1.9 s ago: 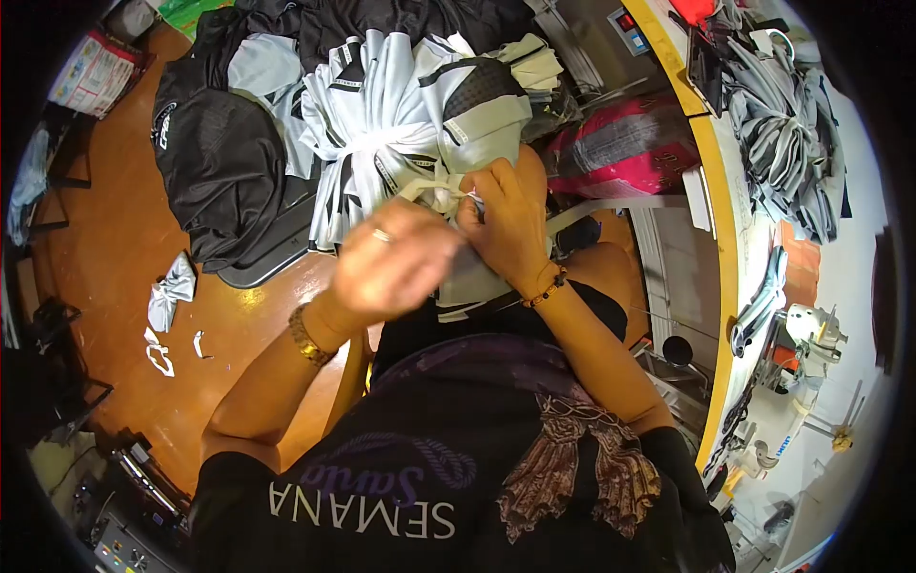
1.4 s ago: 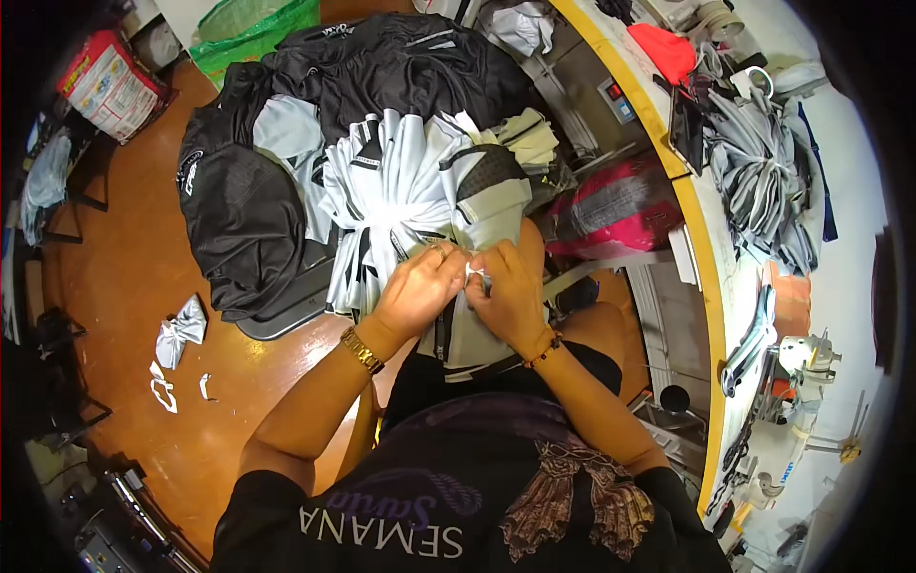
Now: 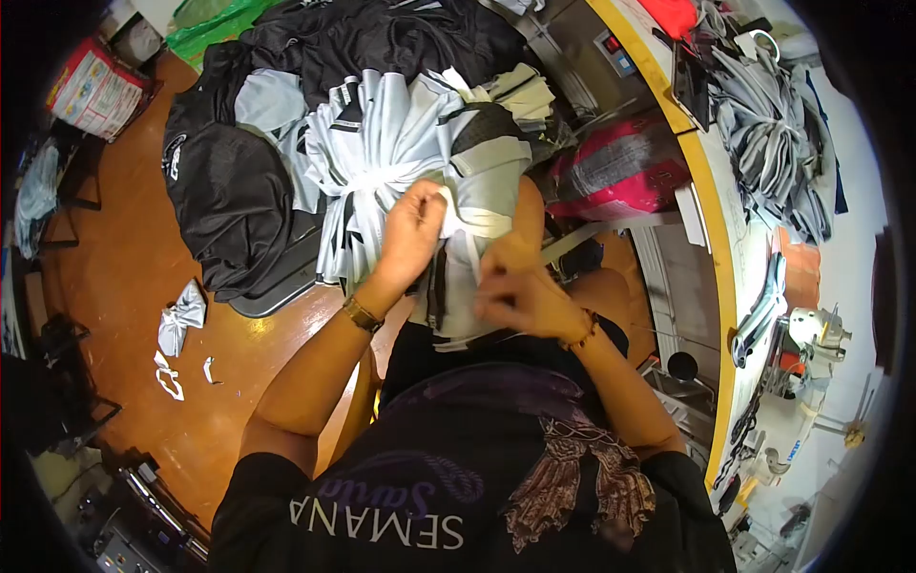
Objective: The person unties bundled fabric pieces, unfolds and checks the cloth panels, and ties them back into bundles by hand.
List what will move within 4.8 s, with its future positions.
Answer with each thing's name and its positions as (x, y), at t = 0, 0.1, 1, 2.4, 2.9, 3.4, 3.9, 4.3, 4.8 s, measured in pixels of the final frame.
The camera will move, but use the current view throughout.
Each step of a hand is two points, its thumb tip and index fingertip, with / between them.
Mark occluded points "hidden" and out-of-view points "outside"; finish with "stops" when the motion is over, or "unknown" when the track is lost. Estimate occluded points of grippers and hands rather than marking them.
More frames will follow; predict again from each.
bundle of light grey fabric panels: (475, 218) (479, 218) (503, 256) (298, 220) (338, 205) (382, 201) (338, 210) (312, 194) (409, 138)
white fabric tie strip: (461, 222) (468, 221) (504, 249) (321, 220) (336, 198) (378, 231) (343, 219) (298, 178) (407, 142)
left hand: (439, 195)/(444, 205) (439, 195)/(444, 207) (488, 254)/(454, 229) (265, 266)/(274, 204) (350, 235)/(326, 196) (402, 242)/(357, 200) (337, 240)/(318, 205) (278, 204)/(317, 192) (410, 172)/(375, 118)
right hand: (478, 309)/(479, 295) (497, 308)/(492, 296) (545, 271)/(537, 279) unknown

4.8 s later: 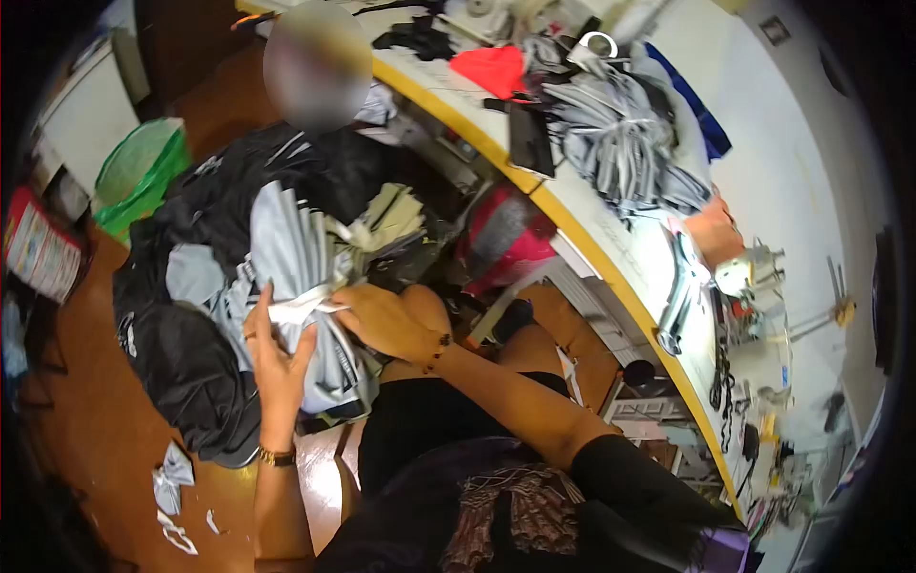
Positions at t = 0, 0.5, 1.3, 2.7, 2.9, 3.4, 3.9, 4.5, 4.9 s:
bundle of light grey fabric panels: (303, 301) (297, 314) (316, 318) (305, 323) (301, 331) (309, 339) (210, 366) (210, 375) (200, 370)
white fabric tie strip: (303, 305) (306, 309) (318, 306) (312, 317) (307, 330) (312, 325) (201, 361) stops
grey cloth panels with dark printed face: hidden hidden hidden hidden hidden hidden hidden (226, 395) (205, 404)
left hand: (312, 330)/(273, 294) (276, 326)/(272, 313) (289, 322)/(281, 306) (280, 336)/(271, 345) (263, 329)/(262, 354) (299, 367)/(248, 339) (186, 400)/(172, 388) (244, 434)/(223, 436) (225, 410)/(205, 399)
right hand: (342, 311)/(336, 297) (341, 294)/(330, 292) (330, 319)/(311, 308) (411, 308)/(398, 292) (320, 359)/(311, 338) (325, 366)/(323, 326) (257, 358)/(226, 336) (277, 367)/(265, 369) (229, 402)/(220, 385)

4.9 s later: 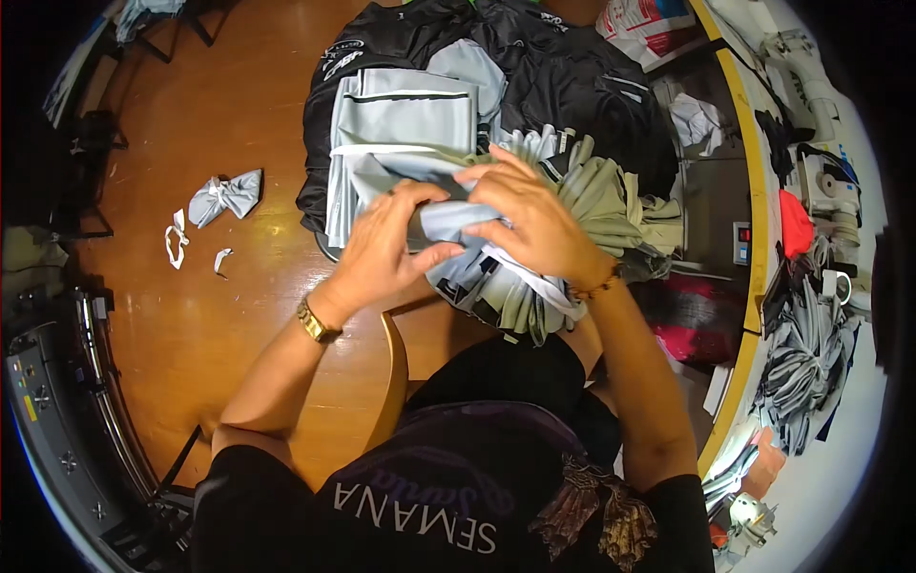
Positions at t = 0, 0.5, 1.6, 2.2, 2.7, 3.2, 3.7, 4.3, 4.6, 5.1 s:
grey cloth panels with dark printed face: (437, 203) (578, 208) (552, 302) (549, 304) (550, 303) (558, 299) (549, 338) (548, 350) (566, 370) (617, 400)
left hand: (452, 230)/(444, 199) (509, 255)/(548, 246) (493, 393)/(501, 366) (512, 309)/(527, 284) (521, 327)/(530, 327) (513, 326)/(514, 326) (492, 424)/(493, 420) (490, 438)/(488, 429) (497, 451)/(507, 455) (575, 396)/(596, 397)
right hand: (470, 231)/(478, 207) (689, 275)/(690, 266) (614, 374)/(626, 363) (558, 420)/(571, 410) (591, 272)/(594, 259) (578, 370)/(573, 361) (559, 437)/(549, 431) (569, 456)/(559, 440) (598, 484)/(593, 468) (684, 426)/(686, 409)

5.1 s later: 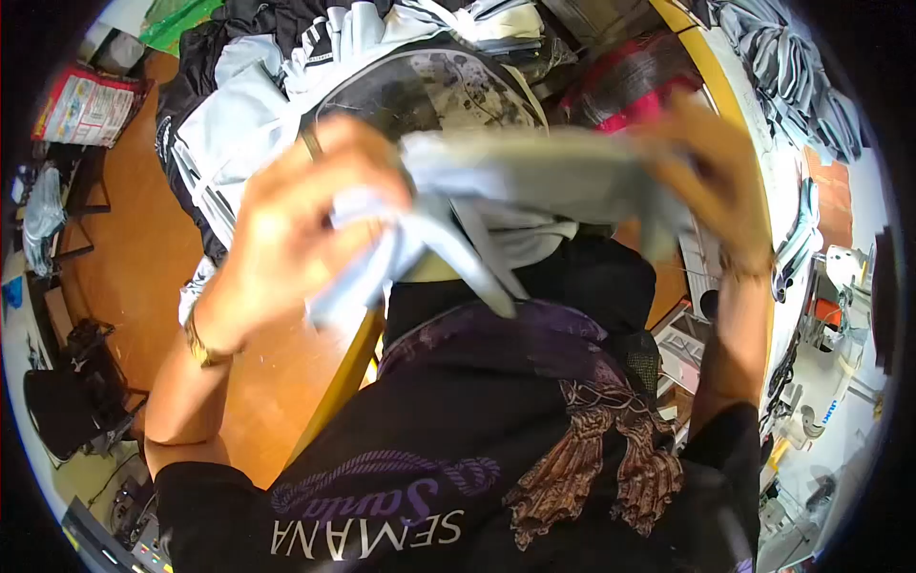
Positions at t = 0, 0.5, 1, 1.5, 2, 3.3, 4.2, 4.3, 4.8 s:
grey cloth panels with dark printed face: (458, 179) (393, 149) (386, 150) (372, 152) (386, 158) (459, 220) (445, 247) (446, 232) (427, 155)
left hand: (377, 216)/(395, 197) (334, 137)/(312, 91) (332, 134)/(316, 93) (307, 231)/(325, 203) (353, 216)/(359, 193) (381, 350)/(396, 359) (353, 380)/(362, 389) (351, 369)/(363, 371) (382, 139)/(382, 100)
right hand: (649, 157)/(627, 131) (401, 45)/(392, 37) (403, 60)/(396, 46) (430, 105)/(426, 87) (478, 181)/(473, 162) (624, 353)/(623, 341) (625, 404)/(620, 400) (632, 387)/(627, 385) (542, 169)/(544, 141)

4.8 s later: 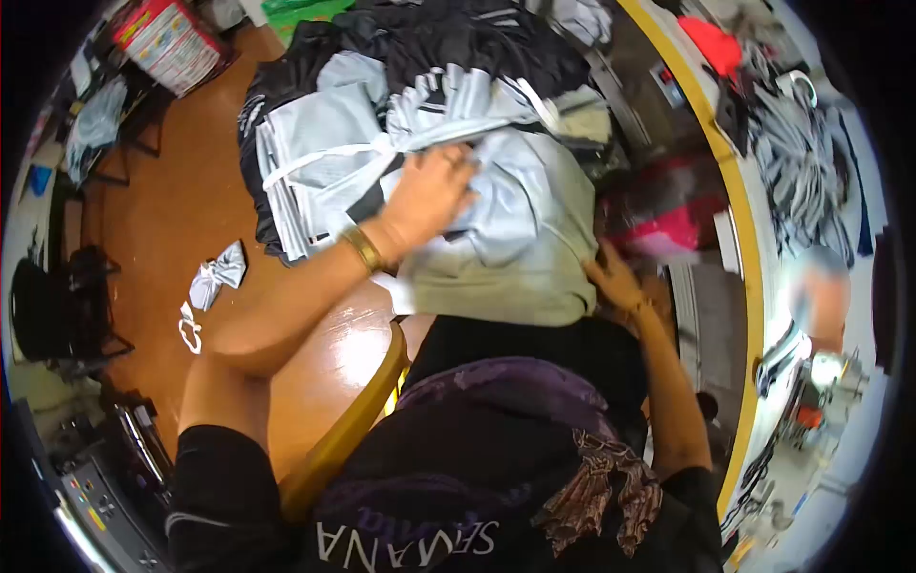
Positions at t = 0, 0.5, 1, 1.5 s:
grey cloth panels with dark printed face: (494, 222) (467, 215) (431, 217) (426, 233)
left hand: (469, 197)/(479, 165) (483, 242)/(502, 212) (466, 228)/(474, 218) (376, 251)/(396, 257)
right hand: (582, 259)/(587, 234) (583, 205)/(572, 195) (498, 239)/(493, 227) (474, 202)/(474, 172)

